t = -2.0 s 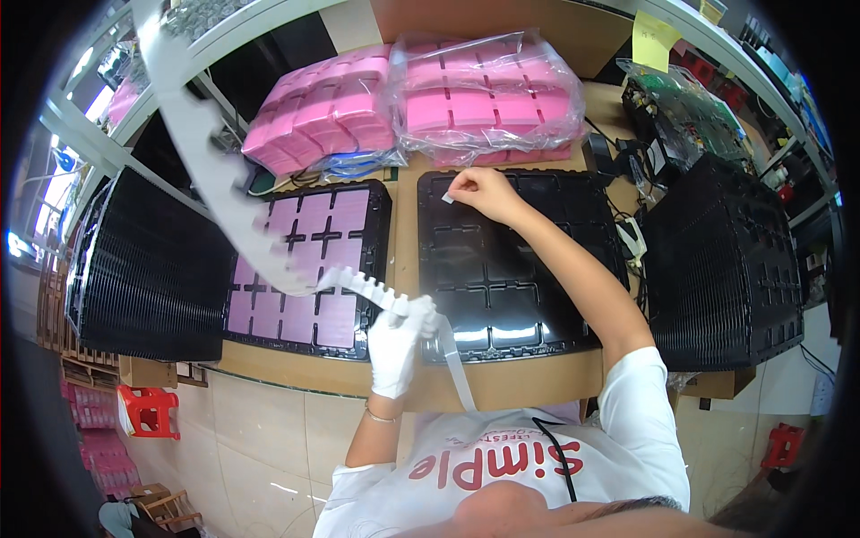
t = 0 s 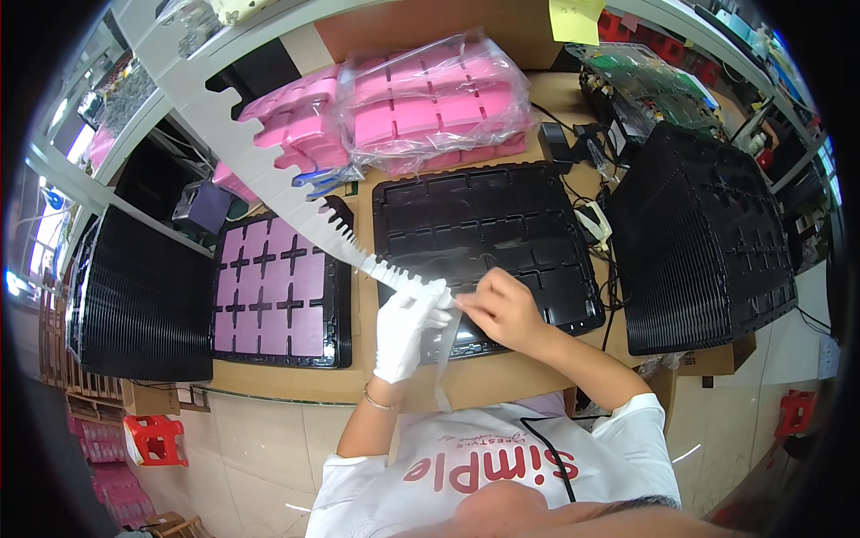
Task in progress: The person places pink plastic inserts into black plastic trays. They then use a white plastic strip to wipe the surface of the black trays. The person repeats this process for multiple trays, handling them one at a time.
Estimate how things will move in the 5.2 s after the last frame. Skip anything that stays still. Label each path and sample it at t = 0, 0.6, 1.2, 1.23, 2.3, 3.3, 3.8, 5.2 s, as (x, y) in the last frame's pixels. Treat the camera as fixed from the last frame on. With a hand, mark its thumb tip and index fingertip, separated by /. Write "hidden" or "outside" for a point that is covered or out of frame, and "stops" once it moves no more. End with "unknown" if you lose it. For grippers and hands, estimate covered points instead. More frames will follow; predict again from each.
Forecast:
long white notched adhesive strip: (275, 188) (251, 201) (256, 224) (257, 224) (283, 240) (292, 238) (280, 242) (271, 248)
small white adhesive tab pieces: hidden (534, 186) (532, 186) (533, 187) (465, 334) (419, 328) (426, 328) (417, 331)
left hand: (433, 291)/(439, 285) (431, 292)/(434, 290) (430, 297)/(433, 292) (430, 297)/(433, 293) (409, 335)/(414, 330) (372, 353)/(375, 349) stops
right hand: (461, 311)/(466, 306) (533, 188)/(540, 182) (534, 184)/(539, 180) (534, 184)/(539, 180) (435, 349)/(437, 343) (418, 326)/(422, 316) (428, 339)/(426, 329) (417, 328)/(420, 318)

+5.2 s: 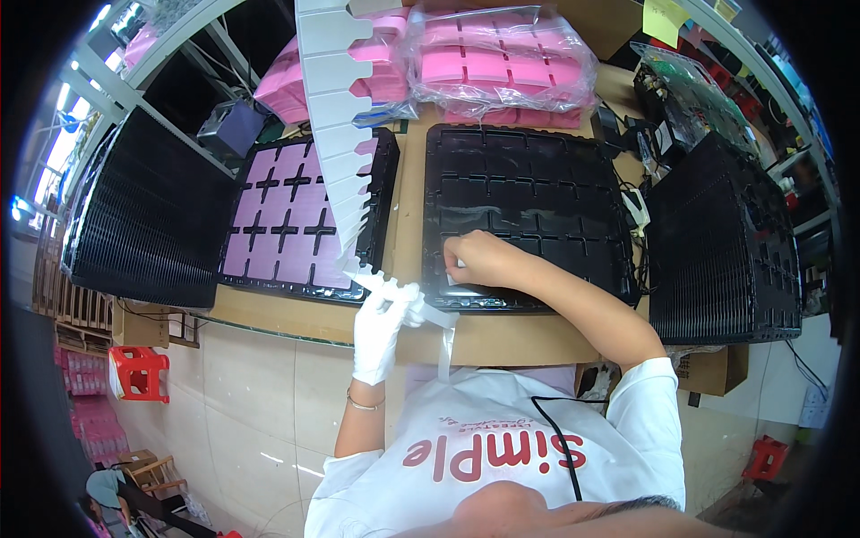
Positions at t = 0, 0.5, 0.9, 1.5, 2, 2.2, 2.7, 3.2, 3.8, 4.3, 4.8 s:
long white notched adhesive strip: (336, 148) (338, 142) (445, 104) (469, 115) (477, 117) (477, 119) (433, 126) (366, 89) stops
pink insert sheet: hidden hidden hidden hidden hidden hidden hidden hidden (496, 55) (511, 42) (516, 112)
small white adhesive tab pieces: (451, 278) (498, 272) (548, 274) (600, 276) (594, 273) (593, 270) (639, 401) hidden hidden hidden hidden
left hand: (407, 291)/(409, 294) (446, 290)/(443, 283) (520, 286)/(518, 280) (515, 277)/(508, 265) (509, 271)/(506, 266) (509, 270)/(508, 267) (469, 325)/(466, 316) (378, 227)/(384, 229) (527, 139)/(521, 114) (415, 72)/(464, 79) (430, 124)/(432, 128)
right hand: (453, 275)/(456, 266) (496, 266)/(489, 268) (536, 317)/(542, 308) (603, 272)/(610, 272) (596, 271)/(603, 269) (595, 269)/(599, 268) (636, 399)/(641, 397) (692, 405)/(693, 401) (516, 86)/(515, 77) (529, 27)/(537, 20) (579, 147)/(573, 144)

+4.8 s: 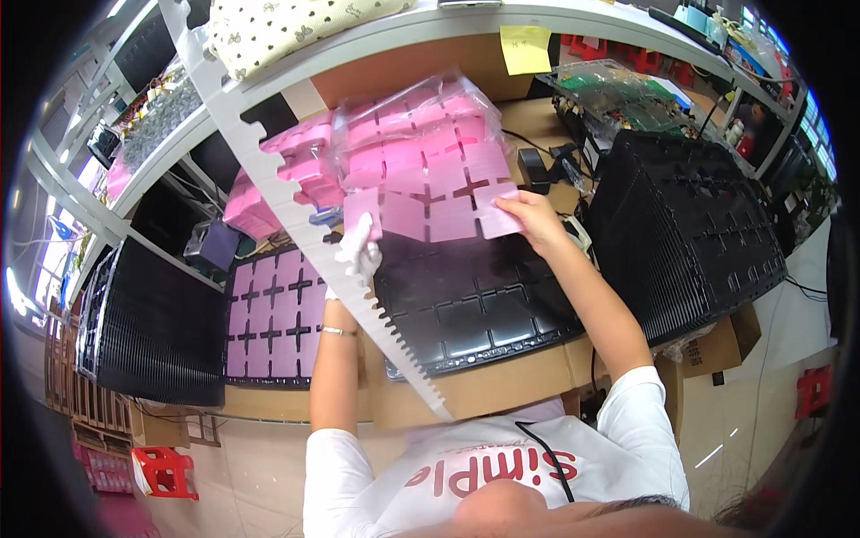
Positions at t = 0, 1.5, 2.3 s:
pink insert sheet: (430, 192) (472, 279) (475, 279)
left hand: (363, 223)/(367, 226) (411, 244)/(392, 227) (404, 371)/(408, 359)
right hand: (498, 201)/(494, 199) (510, 220)/(515, 202) (563, 335)/(563, 320)

